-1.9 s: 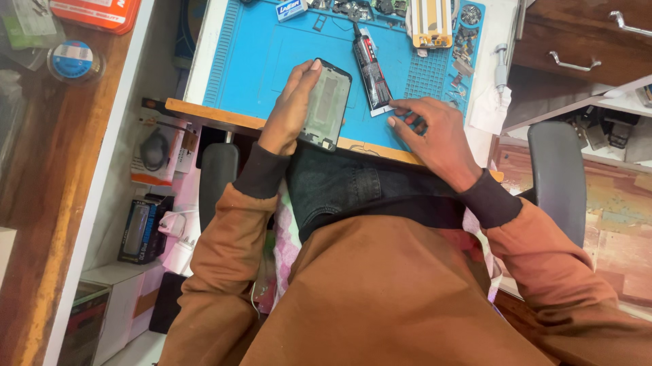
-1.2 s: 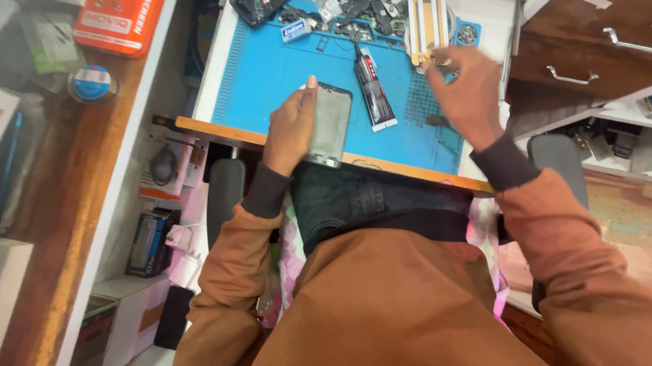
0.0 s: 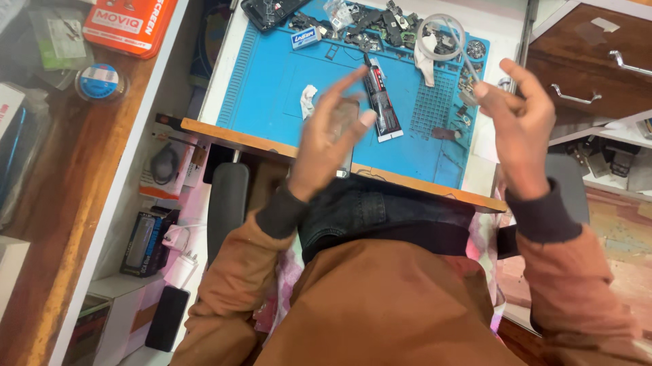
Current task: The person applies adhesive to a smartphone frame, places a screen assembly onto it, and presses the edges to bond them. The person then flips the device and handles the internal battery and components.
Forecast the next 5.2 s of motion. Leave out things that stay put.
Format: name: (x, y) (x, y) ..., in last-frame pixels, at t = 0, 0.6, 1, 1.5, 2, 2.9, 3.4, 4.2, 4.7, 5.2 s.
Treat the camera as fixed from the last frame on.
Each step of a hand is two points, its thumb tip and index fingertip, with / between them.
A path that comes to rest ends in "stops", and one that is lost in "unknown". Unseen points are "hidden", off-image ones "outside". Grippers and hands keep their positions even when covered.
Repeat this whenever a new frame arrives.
gold-backed screen assembly: (473, 77) (366, 149) (378, 161) (380, 169) (379, 170) (383, 174) (383, 172) (385, 133) stops
white adhesive liner strip: hidden (349, 153) (366, 152) (373, 156) (374, 157) (376, 159) (377, 158) (377, 119) (372, 119) (369, 119)
white adhesive liner strip: hidden (360, 144) (375, 151) (380, 156) (380, 158) (383, 160) (384, 159) (383, 120) (379, 119) (377, 119)
white adhesive liner strip: hidden (376, 137) (390, 149) (388, 156) (387, 158) (392, 159) (393, 159) (390, 120) stops
white adhesive liner strip: hidden (388, 132) (399, 149) (393, 157) (393, 159) (398, 160) (399, 160) (394, 121) stops
left hand: (369, 120)/(360, 75) (330, 133)/(376, 107) (354, 133)/(398, 120) (363, 139)/(384, 119) (364, 140)/(378, 115) (369, 143)/(382, 120) (369, 141)/(383, 119) (369, 98)/(379, 77) (361, 100)/(377, 78) (356, 99)/(390, 88)
right hand: (480, 92)/(502, 65) (377, 207)/(403, 154) (381, 197)/(381, 188) (378, 202)/(375, 190) (376, 204)/(375, 191) (380, 205)/(376, 193) (376, 202)/(378, 194) (380, 160)/(384, 151) (378, 164)/(377, 155) (379, 165)/(376, 155)

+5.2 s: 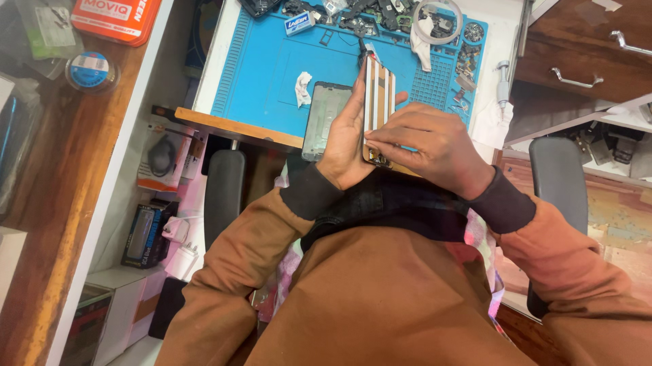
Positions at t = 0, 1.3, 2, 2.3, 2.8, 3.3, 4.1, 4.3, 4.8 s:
gold-backed screen assembly: (379, 109) (382, 115) (383, 115) (392, 121) (396, 130) (384, 117) (378, 105) (376, 107) (373, 107)
white adhesive liner strip: (368, 100) (374, 106) (375, 107) (386, 105) (458, 62) (551, 81) hidden hidden hidden
white adhesive liner strip: (376, 100) (382, 105) (383, 104) (395, 104) (392, 123) (379, 110) (373, 100) stops
white adhesive liner strip: (386, 100) (394, 98) (394, 94) (409, 92) (407, 130) (395, 114) (390, 98) (384, 99) (380, 99)
white adhesive liner strip: (392, 100) (401, 96) (401, 94) (418, 89) (415, 134) (405, 117) (398, 97) (391, 99) (386, 99)
left hand: (354, 80)/(389, 69) (366, 90)/(386, 71) (366, 93)/(384, 72) (374, 93)/(409, 95) (380, 97)/(416, 88) (362, 85)/(407, 82) (354, 75)/(407, 81) (349, 81)/(385, 67) (348, 87)/(367, 59)
right hand: (378, 146)/(375, 136) (382, 144)/(388, 140) (377, 147)/(383, 141) (395, 129)/(404, 121) (518, 54)/(519, 56) (567, 74)/(566, 78) (394, 135)/(396, 124) (378, 147)/(378, 137) (377, 149)/(379, 139)

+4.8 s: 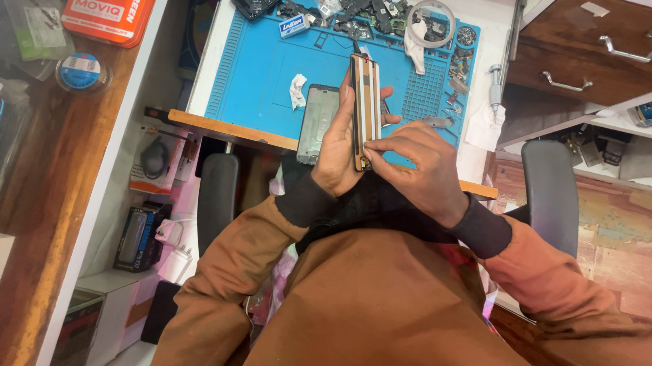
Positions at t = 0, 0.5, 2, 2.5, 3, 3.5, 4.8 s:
gold-backed screen assembly: (367, 112) (366, 112) (388, 130) (390, 133) (377, 120) (369, 114) (364, 112)
white adhesive liner strip: (365, 106) (363, 105) (406, 116) (530, 33) hidden hidden hidden
white adhesive liner strip: (373, 104) (372, 103) (397, 129) (401, 132) (388, 116) (377, 108) (372, 104)
white adhesive liner strip: (379, 104) (378, 103) (405, 131) (410, 134) (398, 117) (386, 108) (380, 104)
left hand: (342, 92)/(359, 63) (340, 92)/(359, 65) (371, 103)/(390, 80) (368, 102)/(398, 82) (346, 91)/(394, 74) (341, 89)/(364, 64) (337, 90)/(360, 63)
right hand: (371, 153)/(373, 143) (371, 152)/(372, 142) (441, 115)/(448, 115) (567, 80)/(567, 79) (577, 73)/(579, 55) (401, 135)/(402, 125) (378, 149)/(380, 140)

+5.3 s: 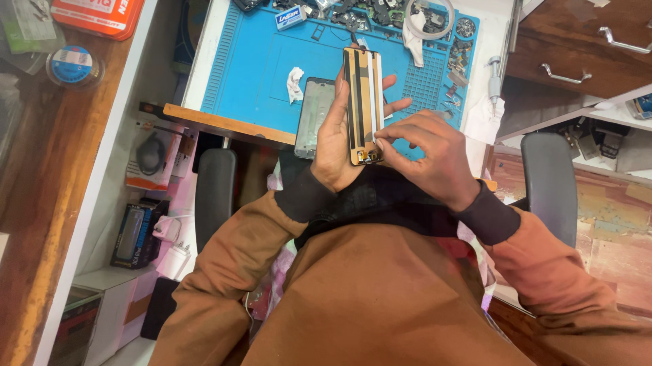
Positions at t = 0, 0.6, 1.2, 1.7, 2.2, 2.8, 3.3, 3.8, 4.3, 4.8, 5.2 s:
gold-backed screen assembly: (364, 106) (370, 108) (390, 123) (385, 122) (373, 111) (364, 104) (363, 106) stops
white adhesive liner strip: (372, 99) (378, 100) (419, 107) (536, 58) hidden hidden hidden hidden hidden hidden hidden
white adhesive liner strip: (380, 99) (384, 100) (406, 127) (405, 127) (396, 110) (386, 100) (384, 100) stops
left hand: (336, 84)/(359, 57) (345, 87)/(363, 57) (376, 98)/(402, 77) (367, 90)/(412, 86) (341, 77)/(396, 67) (331, 77)/(384, 60) (330, 79)/(383, 67) stops
right hand: (382, 143)/(383, 136) (383, 146)/(388, 141) (458, 97)/(463, 98) (556, 79)/(555, 82) (553, 70)/(546, 59) (394, 140)/(396, 132) (386, 146)/(386, 137) stops

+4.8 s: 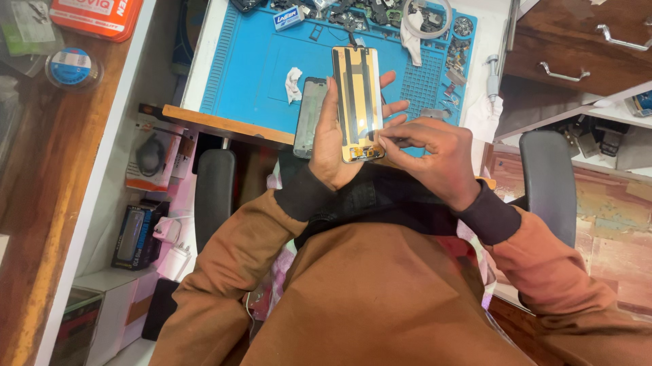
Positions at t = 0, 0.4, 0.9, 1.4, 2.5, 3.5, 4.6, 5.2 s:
gold-backed screen assembly: (359, 105) (358, 104) (358, 102) (368, 106) (377, 125) (373, 121) (353, 112) (359, 107)
white adhesive liner strip: (379, 97) (378, 96) (378, 93) (385, 94) (417, 108) (546, 76) hidden hidden
left hand: (326, 80)/(375, 63) (326, 80)/(378, 65) (325, 78)/(376, 60) (337, 89)/(363, 57) (342, 81)/(378, 55) (335, 76)/(376, 50) (317, 76)/(348, 48) (316, 74)/(351, 41)
right hand: (384, 140)/(384, 129) (384, 139)/(385, 129) (387, 141)/(389, 134) (385, 144)/(394, 142) (462, 104)/(468, 104) (565, 77)/(559, 65) (370, 173)/(365, 152) (416, 108)/(390, 122)

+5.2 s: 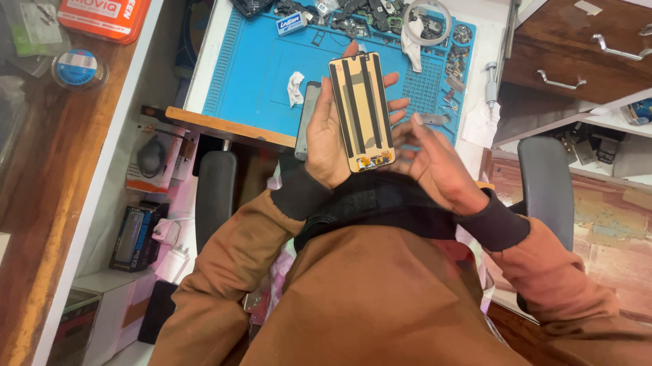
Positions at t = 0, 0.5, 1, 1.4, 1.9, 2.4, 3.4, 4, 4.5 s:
dark phone frame with grey inner plate: (307, 116) (307, 116) (307, 116) (322, 122) (332, 123) (312, 75) (340, 97) (338, 119) (324, 118)
gold-backed screen assembly: (362, 112) (378, 129) (424, 94) (431, 90) (437, 87) (473, 75) (451, 90) (384, 109) (363, 111)
left hand: (320, 79)/(355, 47) (335, 79)/(371, 49) (285, 61)/(278, 53) (318, 115)/(282, 47) (325, 126)/(292, 55) (285, 71)/(316, 54) (331, 114)/(353, 56) (358, 125)/(352, 72) (346, 115)/(341, 75)
right hand: (418, 114)/(392, 127) (419, 124)/(364, 134) (456, 102)/(402, 107) (465, 95)/(409, 96) (470, 96)/(418, 96) (499, 88)/(455, 88) (436, 130)/(429, 88) (388, 137)/(377, 103) (369, 139)/(360, 110)

